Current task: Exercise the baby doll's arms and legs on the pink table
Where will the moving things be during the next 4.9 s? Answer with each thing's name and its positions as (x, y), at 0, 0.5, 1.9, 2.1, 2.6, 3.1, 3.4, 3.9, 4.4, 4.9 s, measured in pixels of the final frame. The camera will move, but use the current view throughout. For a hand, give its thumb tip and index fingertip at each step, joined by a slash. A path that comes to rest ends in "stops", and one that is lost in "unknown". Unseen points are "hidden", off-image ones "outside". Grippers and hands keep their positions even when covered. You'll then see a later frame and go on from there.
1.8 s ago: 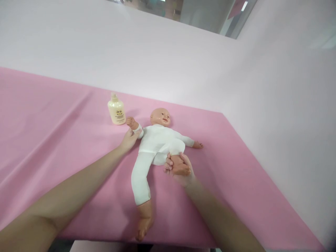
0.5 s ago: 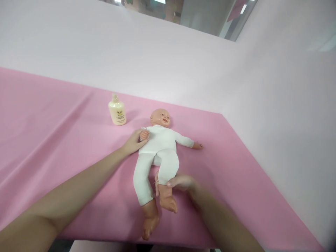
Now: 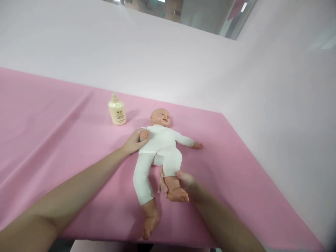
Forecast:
right hand: (179, 170)/(163, 178) (176, 163)/(164, 171) (167, 172)/(157, 178) (170, 160)/(160, 169) (164, 190)/(156, 189) (163, 190)/(153, 188) (167, 184)/(156, 185) (173, 161)/(162, 170) (170, 204)/(156, 199) (176, 213)/(158, 203)

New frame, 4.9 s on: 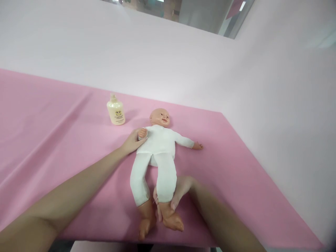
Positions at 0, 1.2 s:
right hand: (176, 214)/(157, 205) (164, 200)/(155, 196)

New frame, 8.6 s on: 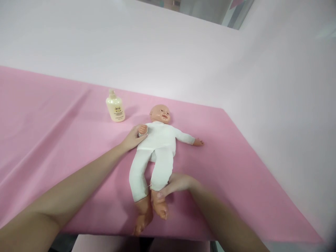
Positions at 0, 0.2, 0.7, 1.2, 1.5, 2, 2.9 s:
right hand: (155, 200)/(161, 199) (155, 200)/(162, 199) (153, 199)/(162, 200) (156, 199)/(163, 203) (159, 199)/(164, 209) (157, 199)/(163, 205) (157, 199)/(162, 205)

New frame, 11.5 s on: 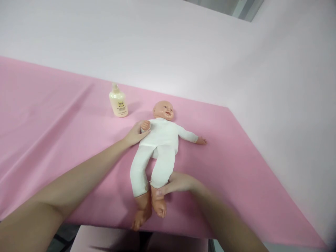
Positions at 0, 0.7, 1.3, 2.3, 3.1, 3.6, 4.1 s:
right hand: (158, 195)/(162, 206) (156, 195)/(161, 197) (155, 196)/(162, 196) (154, 196)/(161, 200) (155, 195)/(159, 204) (155, 195)/(159, 205) (153, 196)/(158, 201)

